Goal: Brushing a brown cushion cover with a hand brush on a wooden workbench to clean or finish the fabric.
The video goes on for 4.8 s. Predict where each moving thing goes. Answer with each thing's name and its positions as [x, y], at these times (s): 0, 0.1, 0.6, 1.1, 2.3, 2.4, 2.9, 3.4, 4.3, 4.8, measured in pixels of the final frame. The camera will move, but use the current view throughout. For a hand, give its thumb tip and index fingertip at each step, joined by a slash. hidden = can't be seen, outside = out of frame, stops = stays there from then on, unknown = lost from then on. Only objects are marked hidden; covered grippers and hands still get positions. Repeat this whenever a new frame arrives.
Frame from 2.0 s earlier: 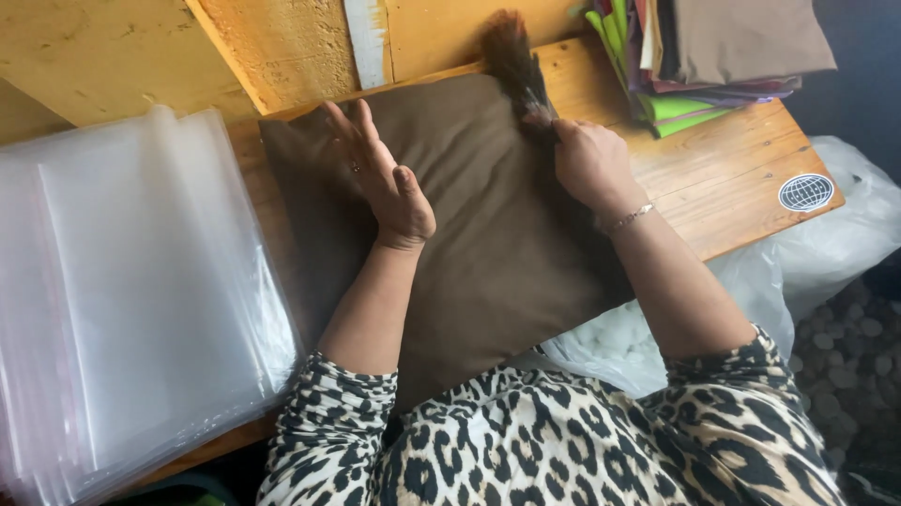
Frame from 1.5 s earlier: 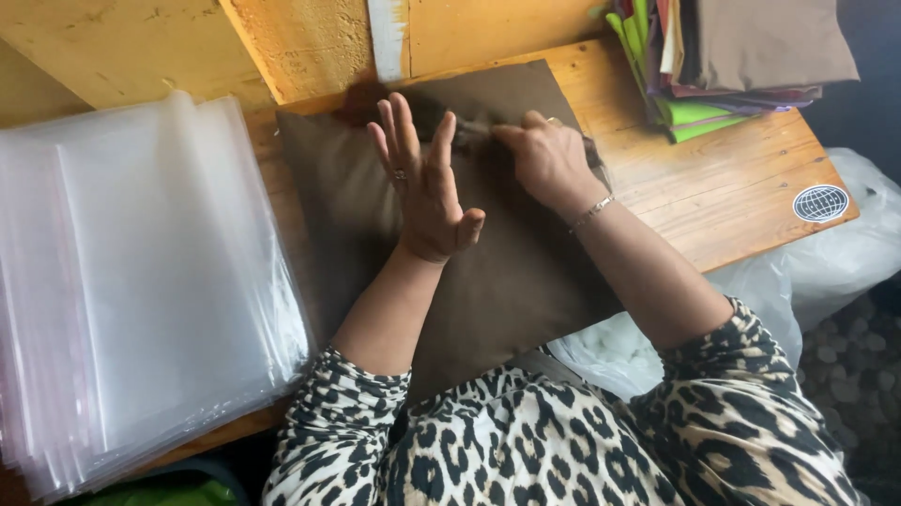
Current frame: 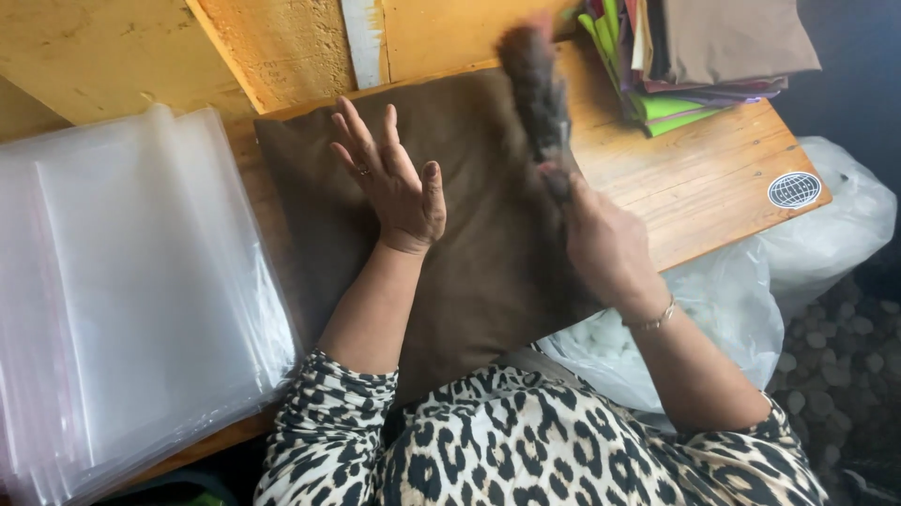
dark feather hand brush: [555, 171] [495, 233] [619, 199] [575, 206] [503, 228] [553, 193] [523, 270] [479, 263] [548, 150] [561, 162]
left hand: [438, 169]/[390, 105] [433, 166]/[386, 104] [434, 160]/[391, 108] [432, 157]/[392, 109] [428, 157]/[386, 109] [430, 156]/[387, 110] [430, 154]/[388, 112] [398, 184]/[368, 101] [436, 147]/[388, 126] [426, 190]/[415, 183]
right hand: [567, 208]/[567, 172] [532, 275]/[519, 231] [619, 208]/[621, 189] [600, 236]/[594, 212] [540, 252]/[530, 223] [581, 222]/[574, 202] [558, 300]/[543, 263] [517, 276]/[495, 256] [564, 185]/[561, 165] [571, 195]/[571, 169]

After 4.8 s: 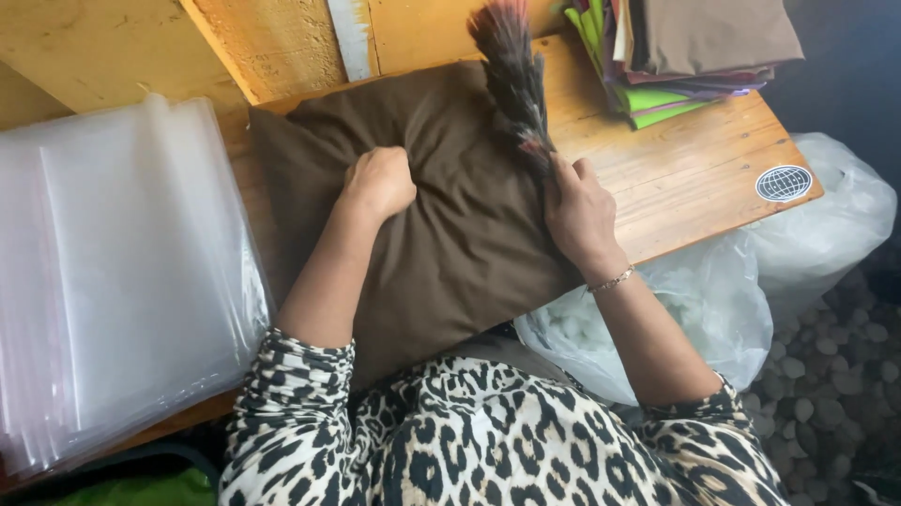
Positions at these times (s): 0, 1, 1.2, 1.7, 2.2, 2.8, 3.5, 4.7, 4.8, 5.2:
brown cushion: [415, 211] [443, 163] [438, 163] [437, 163] [438, 168] [439, 173] [438, 216] [421, 212] [427, 212] [471, 204]
dark feather hand brush: [534, 146] [514, 187] [609, 177] [431, 155] [440, 168] [601, 128] [599, 137] [611, 136] [614, 144] [467, 230]
left hand: [411, 178]/[401, 171] [381, 144]/[338, 108] [400, 146]/[367, 127] [351, 156]/[302, 126] [375, 145]/[335, 120] [390, 148]/[364, 120] [470, 220]/[454, 179] [456, 234]/[386, 198] [473, 257]/[408, 204] [440, 236]/[376, 202]
right hand: [549, 181]/[550, 156] [552, 224]/[540, 187] [621, 201]/[616, 188] [477, 165]/[461, 156] [481, 194]/[467, 166] [592, 148]/[608, 132] [494, 229]/[499, 177] [617, 174]/[623, 149] [620, 170]/[626, 146] [507, 256]/[491, 226]

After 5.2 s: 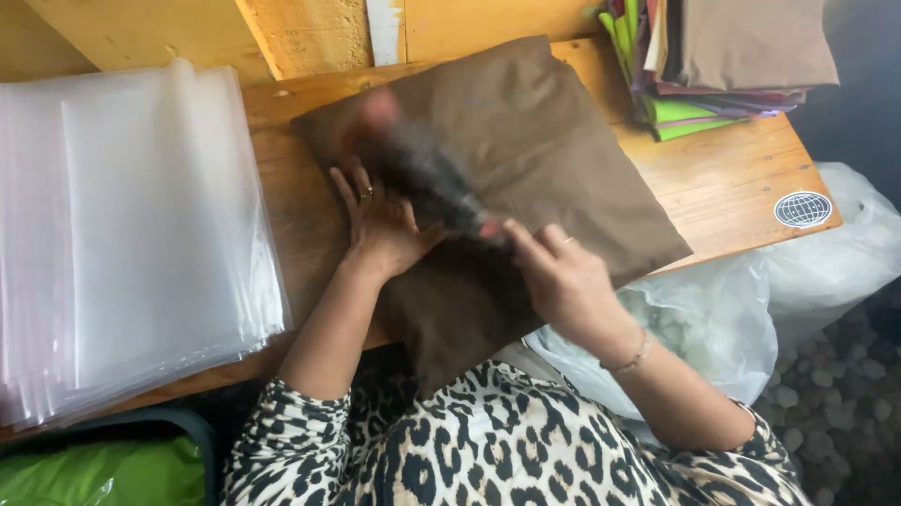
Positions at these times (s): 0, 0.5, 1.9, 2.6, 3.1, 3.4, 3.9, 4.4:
brown cushion: [489, 204] [493, 199] [495, 194] [497, 191] [505, 189] [514, 175] [512, 179] [510, 183]
dark feather hand brush: [487, 228] [517, 155] [436, 175] [418, 219] [550, 107] [501, 176] [457, 224] [608, 134]
left hand: [454, 232]/[393, 193] [465, 229]/[393, 153] [461, 226]/[389, 178] [445, 224]/[393, 165] [461, 219]/[407, 160] [454, 217]/[405, 160] [448, 215]/[413, 172] [458, 220]/[406, 160]
right hand: [521, 258]/[509, 227] [549, 199]/[540, 162] [476, 210]/[461, 182] [456, 234]/[451, 222] [564, 151]/[569, 142] [535, 210]/[525, 187] [487, 254]/[476, 232] [617, 172]/[618, 148]

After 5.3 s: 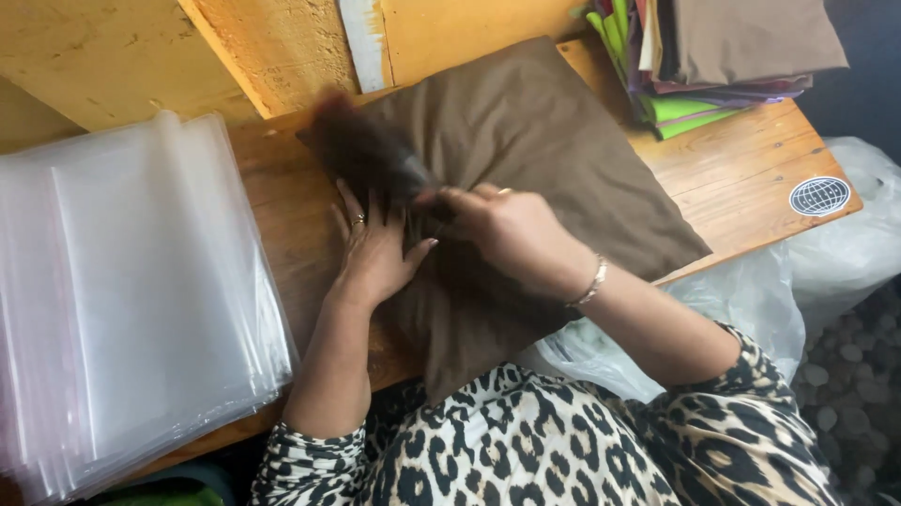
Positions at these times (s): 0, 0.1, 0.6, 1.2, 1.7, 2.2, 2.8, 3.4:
brown cushion: [500, 205] [499, 204] [495, 218] [493, 212] [478, 215] [475, 218] [496, 193] [482, 204]
dark feather hand brush: [424, 197] [401, 220] [545, 112] [632, 130] stops
left hand: [434, 247]/[400, 195] [430, 243]/[412, 208] [432, 221]/[375, 157] [431, 243]/[390, 183] [471, 269]/[432, 216] [466, 284]/[413, 230] [483, 256]/[456, 202] [196, 293]/[145, 297]
right hand: [452, 231]/[435, 193] [443, 236]/[419, 216] [562, 147]/[552, 120] [639, 143]/[630, 132] [562, 205]/[582, 157] [553, 243]/[568, 188] [523, 245]/[540, 194] [501, 268]/[500, 208]

